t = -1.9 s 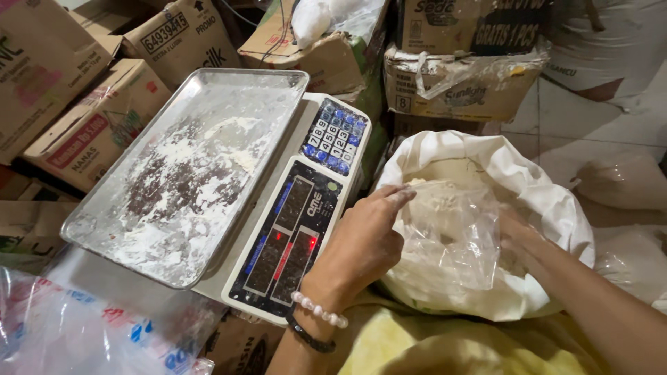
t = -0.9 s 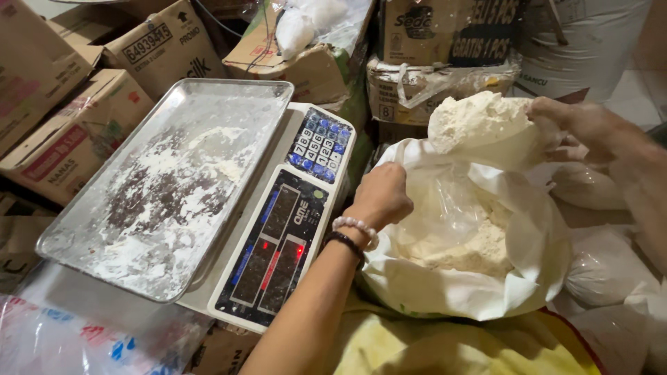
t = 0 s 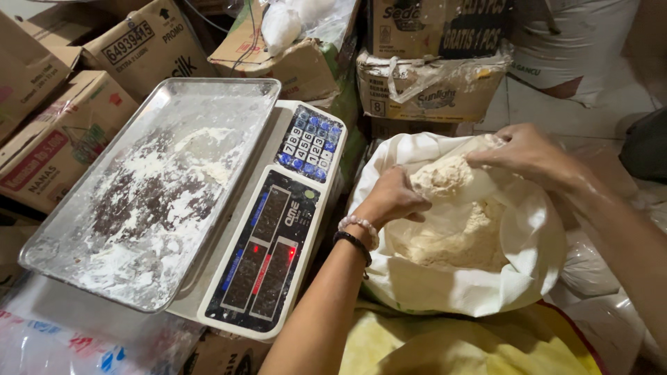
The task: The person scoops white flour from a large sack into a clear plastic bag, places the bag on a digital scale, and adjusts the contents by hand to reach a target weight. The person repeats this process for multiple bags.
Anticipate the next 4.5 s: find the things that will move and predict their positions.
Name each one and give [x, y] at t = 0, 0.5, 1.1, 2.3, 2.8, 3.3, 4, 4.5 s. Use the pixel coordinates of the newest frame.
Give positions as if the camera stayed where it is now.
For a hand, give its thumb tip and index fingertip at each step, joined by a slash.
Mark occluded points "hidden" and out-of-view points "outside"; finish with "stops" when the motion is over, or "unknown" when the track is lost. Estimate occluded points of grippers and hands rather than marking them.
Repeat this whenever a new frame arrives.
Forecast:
clear plastic bag for flour: [438, 221] [435, 221] [409, 233] [377, 233] [371, 234] [371, 221] [376, 213] [376, 216]
translucent plastic scoop: [461, 177] [446, 172] [403, 184] [359, 193] [360, 191] [371, 165] [428, 136] [426, 177]
left hand: [429, 204]/[423, 195] [425, 208]/[417, 194] [397, 222]/[393, 208] [385, 225]/[352, 189] [365, 234]/[347, 196] stops
right hand: [472, 159]/[485, 161] [440, 184]/[470, 146] [401, 211]/[419, 158] [364, 237]/[365, 165] [364, 228]/[364, 164] [371, 209]/[380, 141] [412, 166]/[438, 129] [416, 202]/[416, 162]

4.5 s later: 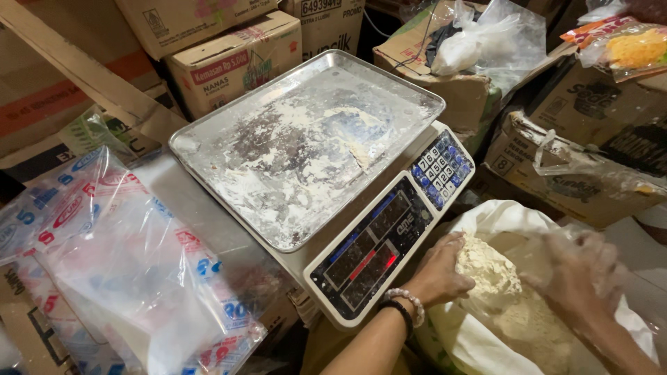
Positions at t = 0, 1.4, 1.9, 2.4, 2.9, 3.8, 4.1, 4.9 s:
clear plastic bag for flour: [488, 275] [509, 270] [506, 275] [503, 274] [507, 281] [520, 284] stops
left hand: [469, 287]/[463, 244] [497, 281]/[484, 234] [486, 275]/[481, 260] [475, 271]/[471, 261] [476, 274]/[471, 266] [485, 279]/[492, 242] [476, 276]/[482, 243] [474, 279]/[482, 246]
right hand: [520, 280]/[539, 243] [530, 249]/[536, 246] [515, 259]/[522, 269] [534, 259]/[526, 259] [526, 256]/[534, 279] [563, 247]/[545, 261] [535, 301]/[556, 264] [524, 288]/[545, 261]

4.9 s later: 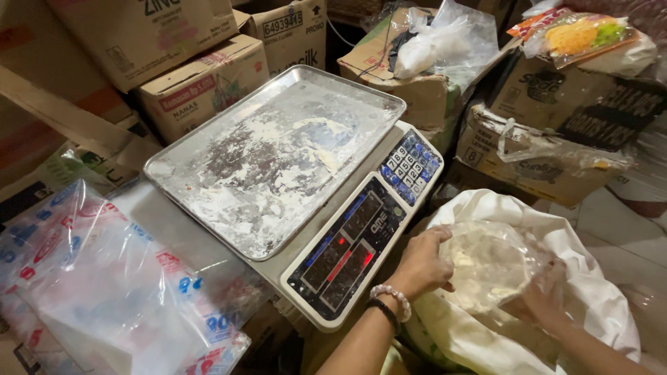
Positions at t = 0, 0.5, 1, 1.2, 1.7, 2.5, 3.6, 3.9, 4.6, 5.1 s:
clear plastic bag for flour: [488, 266] [487, 265] [487, 264] [488, 260] [482, 256] [489, 260] [500, 267] [498, 268] [503, 268] [502, 271]
translucent plastic scoop: hidden [511, 314] [513, 313] [520, 314] [532, 280] [575, 219] [520, 229] [518, 213] [575, 200] [554, 299]
left hand: [447, 266]/[452, 234] [444, 263]/[449, 230] [447, 264]/[451, 230] [450, 266]/[451, 228] [458, 271]/[455, 231] [500, 290]/[456, 247] [490, 272]/[468, 260] [487, 269]/[468, 235] [478, 275]/[459, 237] [468, 271]/[459, 234]
right hand: [503, 271]/[518, 243] [515, 326]/[501, 291] [516, 311]/[519, 294] [536, 301]/[524, 294] [575, 270]/[580, 276] [629, 193]/[616, 208] [513, 224]/[531, 187] [502, 241]/[515, 200] [546, 225]/[570, 187] [531, 255]/[529, 238]

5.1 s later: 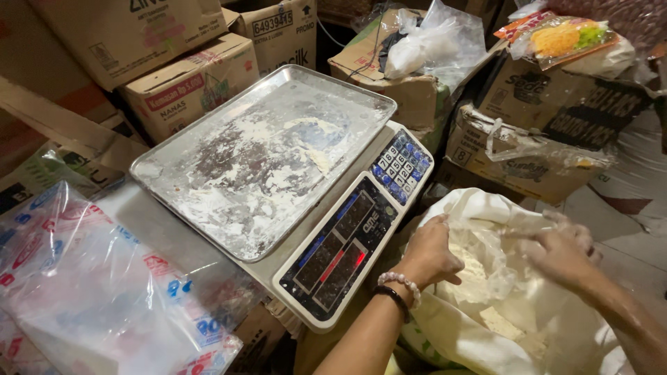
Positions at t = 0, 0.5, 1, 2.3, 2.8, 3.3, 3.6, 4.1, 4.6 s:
clear plastic bag for flour: [488, 266] [489, 257] [512, 203] [346, 81] [281, 48] [233, 55] [226, 74] [227, 85] [228, 88]
translucent plastic scoop: [537, 292] [521, 308] hidden hidden hidden hidden hidden hidden hidden
left hand: [454, 267]/[446, 231] [468, 255]/[455, 215] [511, 186]/[496, 133] outside outside outside outside [106, 9]/[82, 11] [98, 81]/[88, 77]
right hand: [515, 250]/[513, 233] [511, 241]/[509, 244] [577, 178]/[557, 182] outside outside outside outside outside [176, 8]/outside

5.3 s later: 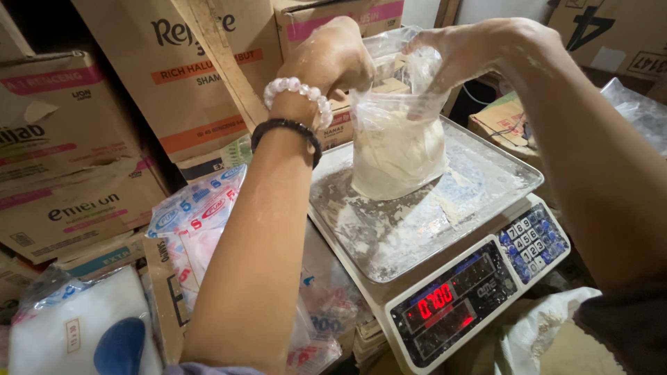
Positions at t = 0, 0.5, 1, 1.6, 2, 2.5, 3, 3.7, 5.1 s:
clear plastic bag for flour: [398, 125] [400, 123] [407, 114] [400, 124] stops
left hand: [327, 113]/[324, 104] [393, 66]/[378, 42] [396, 92]/[391, 67] [499, 226]/[510, 198] [610, 325]/[621, 302] outside outside outside outside
right hand: [415, 108]/[412, 43] [448, 40]/[468, 19] [520, 110]/[551, 66] [562, 237]/[555, 183] [607, 303]/[600, 282] outside outside outside outside

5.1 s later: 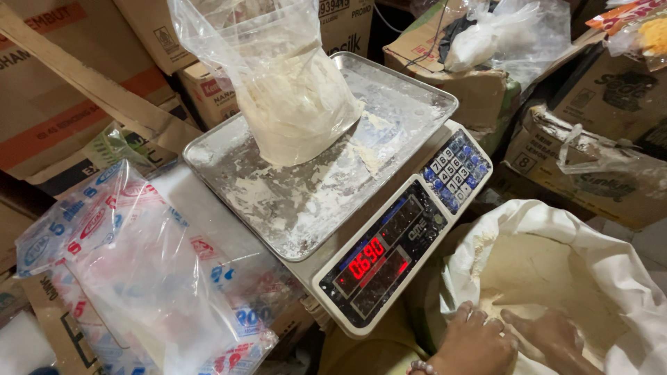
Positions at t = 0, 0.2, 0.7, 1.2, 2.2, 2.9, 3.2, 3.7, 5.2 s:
translucent plastic scoop: [521, 323] [520, 323] [517, 322] [523, 307] [574, 282] [575, 258] [578, 234] [569, 195] [436, 8]
left hand: [506, 348]/[499, 343] [506, 350]/[501, 344] [505, 348]/[499, 345] [503, 347]/[500, 340] [508, 323]/[515, 302] [511, 267]/[511, 233] [514, 217]/[518, 198] [498, 180]/[509, 149] [317, 24]/outside
right hand: [505, 317]/[536, 326] [512, 312]/[528, 326] [524, 308]/[517, 317] [568, 309]/[563, 311] [622, 300]/[631, 297] [633, 276]/[623, 288] [632, 248]/[610, 259] [630, 203]/[596, 209] outside/[485, 19]

